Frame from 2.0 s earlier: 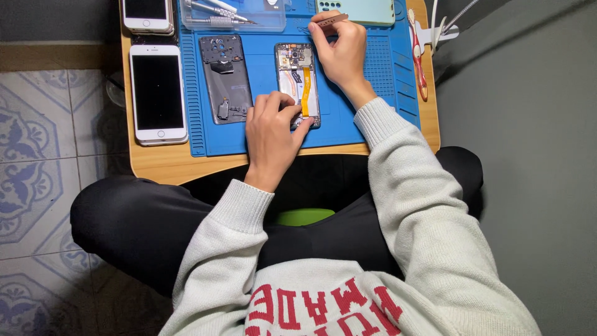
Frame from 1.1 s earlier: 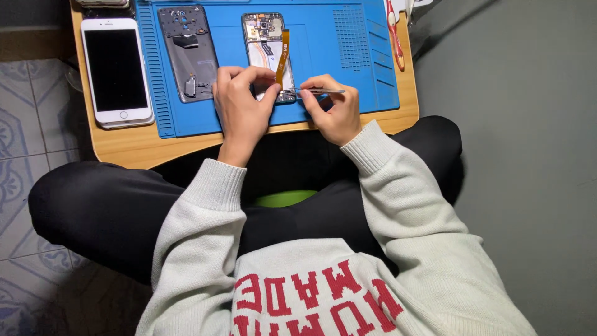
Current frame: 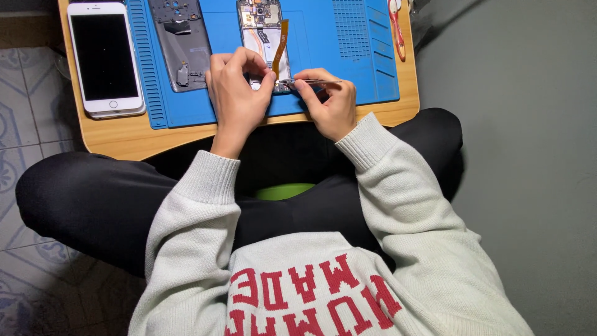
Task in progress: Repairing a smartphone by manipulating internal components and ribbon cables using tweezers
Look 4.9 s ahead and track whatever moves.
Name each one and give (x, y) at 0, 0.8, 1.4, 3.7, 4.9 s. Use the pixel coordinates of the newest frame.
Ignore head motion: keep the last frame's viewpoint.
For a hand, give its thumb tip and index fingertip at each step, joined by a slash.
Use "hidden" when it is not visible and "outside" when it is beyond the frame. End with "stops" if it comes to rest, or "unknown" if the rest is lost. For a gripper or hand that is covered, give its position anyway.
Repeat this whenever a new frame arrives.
metal tweezers: (314, 82) (311, 97) (313, 86) hidden (354, 14)
orange ribbon cable: (281, 49) (279, 45) (193, 21) (198, 44) (198, 44)
left hand: (269, 74)/(264, 71) (266, 73)/(254, 67) (187, 52)/(183, 31) (571, 236)/(569, 234) unknown
right hand: (299, 81)/(296, 80) (294, 90)/(292, 86) (305, 83)/(302, 78) (351, 26)/(354, 11) (245, 50)/outside

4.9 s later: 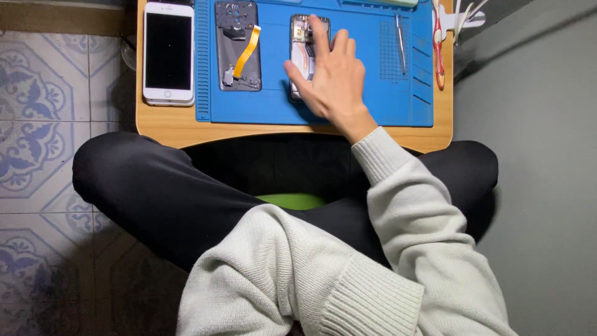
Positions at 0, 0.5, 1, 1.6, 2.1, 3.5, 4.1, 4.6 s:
right hand: (288, 62)/(313, 18) (288, 76)/(315, 29) (304, 54)/(319, 55) (305, 47)/(315, 56) (315, 46)/(314, 58) (313, 54)/(324, 54) (293, 84)/(329, 23) (296, 92)/(326, 47)

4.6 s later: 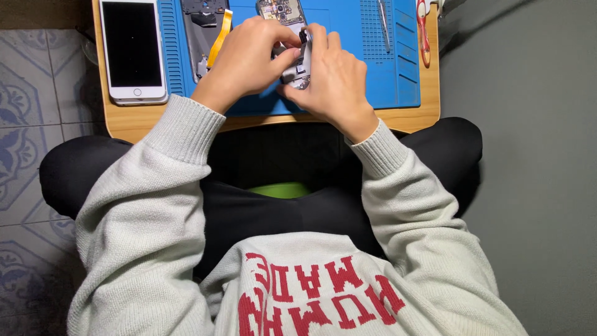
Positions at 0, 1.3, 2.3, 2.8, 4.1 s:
opened phone frame with circuit board: (291, 41) (296, 33) outside outside outside
phone display panel with flex cable: hidden hidden (290, 45) (293, 40) outside
left hand: (296, 51)/(297, 48) (273, 60)/(292, 55) outside/(235, 3) outside outside
right hand: (283, 84)/(311, 33) (292, 71)/(318, 24) (296, 40)/(327, 16) (294, 73)/(317, 26) outside

